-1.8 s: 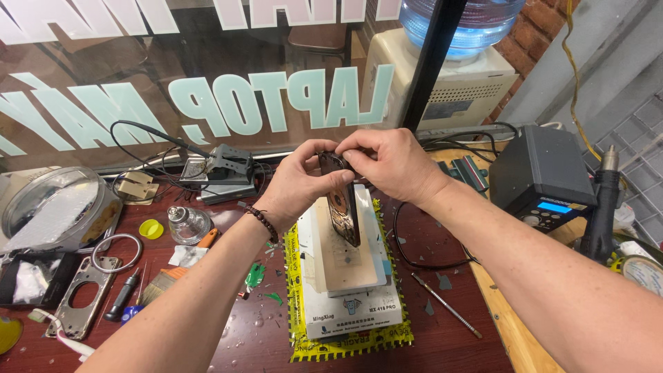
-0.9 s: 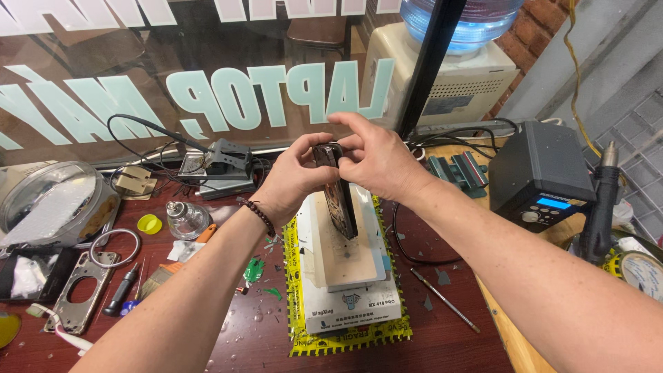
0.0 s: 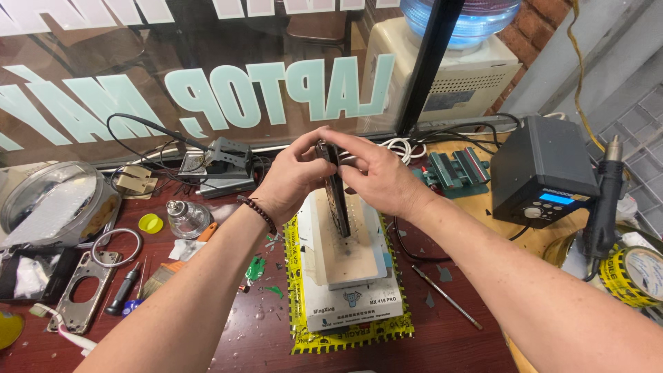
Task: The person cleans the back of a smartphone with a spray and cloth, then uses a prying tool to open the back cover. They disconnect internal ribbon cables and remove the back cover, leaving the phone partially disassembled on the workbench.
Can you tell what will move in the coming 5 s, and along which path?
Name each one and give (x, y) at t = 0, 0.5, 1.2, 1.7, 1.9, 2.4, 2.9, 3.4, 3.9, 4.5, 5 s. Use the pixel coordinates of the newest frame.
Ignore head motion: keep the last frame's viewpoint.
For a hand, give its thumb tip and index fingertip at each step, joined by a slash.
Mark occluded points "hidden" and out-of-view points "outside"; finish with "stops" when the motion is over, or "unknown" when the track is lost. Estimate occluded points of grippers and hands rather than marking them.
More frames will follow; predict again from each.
black smartphone: (335, 193) (338, 192) (337, 190) (337, 187) (332, 187) (329, 210) (339, 235) (342, 235) (342, 233) stops
left hand: (329, 168)/(332, 130) (330, 167)/(332, 132) (324, 160)/(329, 133) (323, 160)/(326, 132) (325, 160)/(321, 130) (321, 210)/(314, 184) (326, 268)/(315, 213) (322, 272)/(316, 217) (319, 272)/(315, 216) (308, 204)/(314, 206) (297, 201)/(311, 206)
right hand: (341, 172)/(323, 132) (336, 156)/(334, 142) (334, 179)/(328, 160) (344, 183)/(334, 152) (338, 193)/(335, 139) (367, 224)/(335, 197) (383, 252)/(365, 201) (388, 247)/(363, 203) (384, 249)/(361, 207) (381, 207)/(374, 196) (388, 223)/(380, 214)

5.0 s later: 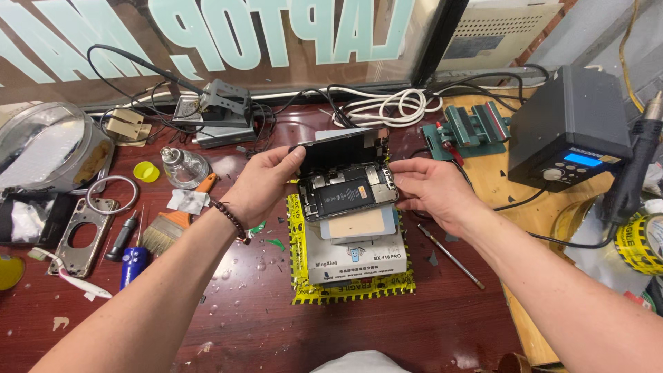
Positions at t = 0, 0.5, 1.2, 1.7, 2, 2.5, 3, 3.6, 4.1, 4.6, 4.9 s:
black smartphone: (347, 183) (345, 177) (342, 172) (342, 170) (346, 173) stops
left hand: (301, 151)/(315, 158) (297, 141)/(316, 150) (295, 136)/(318, 146) (294, 139)/(315, 150) (296, 140)/(317, 153) (301, 144)/(318, 155) (304, 143)/(320, 155) (297, 136)/(317, 147) (302, 148)/(321, 154) (299, 140)/(319, 152) (299, 139)/(318, 155)
right hand: (398, 179)/(389, 170) (369, 199)/(367, 175) (334, 230)/(328, 200) (350, 213)/(350, 198) (394, 179)/(393, 176) (400, 176)/(391, 165) (395, 154)/(384, 145) (396, 156)/(385, 141) (394, 151)/(385, 150) (395, 142)/(386, 146) (396, 141)/(385, 147)

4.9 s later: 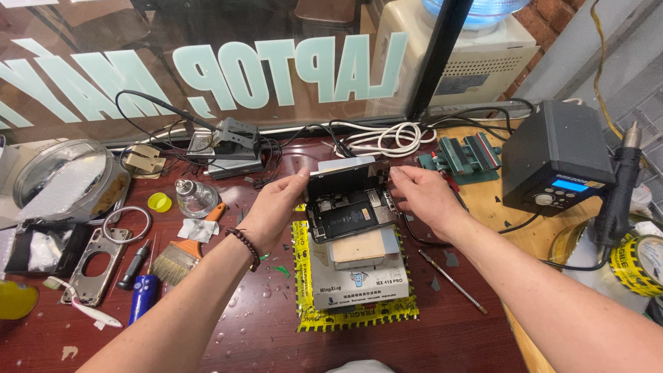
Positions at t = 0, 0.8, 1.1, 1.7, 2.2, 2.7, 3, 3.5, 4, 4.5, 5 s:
brass precision screwdriver: hidden hidden hidden (237, 265) (237, 265) (242, 236) (246, 220) (269, 209) (292, 193) (172, 230) (150, 253)
left hand: (304, 172)/(322, 186) (301, 168)/(320, 182) (306, 174)/(323, 185) (333, 245)/(329, 201) (230, 232)/(225, 222) (244, 261)/(251, 255) (265, 224)/(266, 217) (281, 232)/(294, 226) (284, 215)/(285, 191) (183, 250)/(178, 247) (147, 300)/(146, 291)
right hand: (394, 173)/(383, 178) (396, 174)/(386, 177) (401, 166)/(392, 169) (391, 169)/(392, 170) (347, 183)/(344, 184) (304, 261)/(299, 259) (262, 233)/(269, 212) (294, 184)/(299, 192) (307, 170)/(312, 174) (234, 206)/(233, 198) (148, 246)/(154, 242)

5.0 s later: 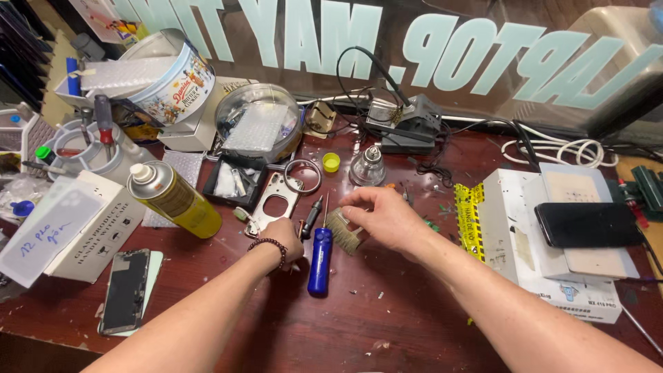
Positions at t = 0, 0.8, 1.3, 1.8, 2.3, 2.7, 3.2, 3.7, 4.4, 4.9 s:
brass precision screwdriver: (341, 224) (308, 255) stops
yellow-capped precision screwdriver: hidden hidden hidden hidden hidden hidden outside outside (360, 281) outside
left hand: (294, 257)/(290, 248) (277, 202)/(270, 205) (73, 162)/(76, 163) (25, 164)/(40, 169) outside outside outside outside (385, 244)/(385, 239) (592, 282)/(580, 238)
right hand: (344, 211)/(341, 208) (261, 155)/(268, 182) (36, 155)/(44, 149) (47, 161)/(57, 158) outside/(4, 126) outside/(6, 135) outside outside/(3, 139) (363, 264)/(360, 266) outside

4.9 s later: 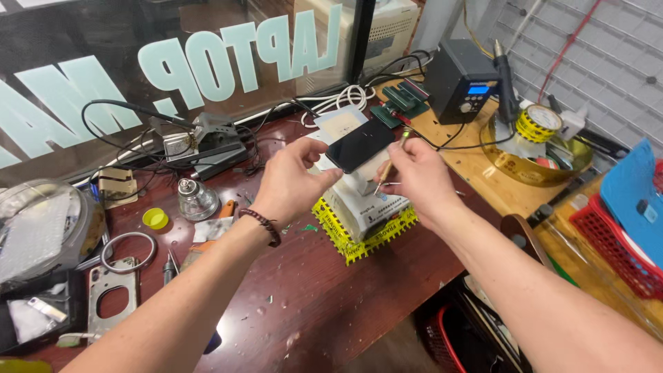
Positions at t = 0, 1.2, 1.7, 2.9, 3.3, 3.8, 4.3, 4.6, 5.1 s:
black smartphone: (359, 145) (346, 143) (343, 139) (340, 139) (340, 137) (341, 137) stops
yellow-capped precision screwdriver: (391, 164) (391, 101) (367, 107) (350, 112) (352, 112) (349, 116) hidden hidden hidden
left hand: (338, 173)/(322, 151) (317, 136)/(312, 142) (302, 122)/(313, 131) (302, 117)/(314, 131) (302, 116)/(312, 130) (302, 116)/(315, 130) (303, 116)/(316, 129) stops
right hand: (392, 144)/(387, 154) (393, 92)/(391, 93) (364, 109)/(362, 89) (348, 115)/(344, 97) (350, 113)/(345, 95) (340, 119)/(346, 107) (336, 121)/(341, 112) (343, 114)/(342, 109) (351, 120)/(346, 112)

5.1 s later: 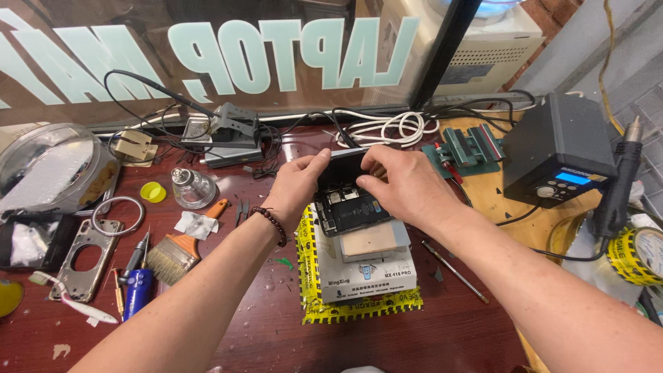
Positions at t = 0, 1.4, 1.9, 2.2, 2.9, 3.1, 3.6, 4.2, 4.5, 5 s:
yellow-capped precision screwdriver: hidden (366, 121) (346, 136) (347, 137) (349, 140) (351, 140) stops
orange-handled paintbrush: (178, 251) (178, 251) (178, 251) (208, 235) (234, 246) stops
blue cylindrical rotary tool: (137, 293) (137, 293) (137, 293) (137, 293) (135, 277) (135, 276) (137, 292) (139, 310) stops
yellow plastic cap: (152, 193) (152, 193) (152, 193) (152, 193) (152, 193) (152, 193) (152, 193) (152, 193) (148, 176) (173, 158)
crumpled white wipe: (196, 225) (196, 225) (204, 223) (210, 221) (233, 222) stops
left hand: (327, 151)/(334, 171) (332, 158)/(330, 162) (221, 187)/(219, 189) (215, 240)/(214, 239) (186, 228)/(183, 228) (186, 228)/(184, 225) (193, 193)/(188, 192) (165, 189)/(147, 179) (163, 181)/(125, 173) (194, 163)/(164, 133)
right hand: (369, 178)/(369, 166) (359, 119)/(364, 109) (344, 136)/(345, 125) (346, 138)/(347, 129) (348, 141)/(349, 132) (350, 141)/(350, 133) (349, 142)/(351, 132) stops

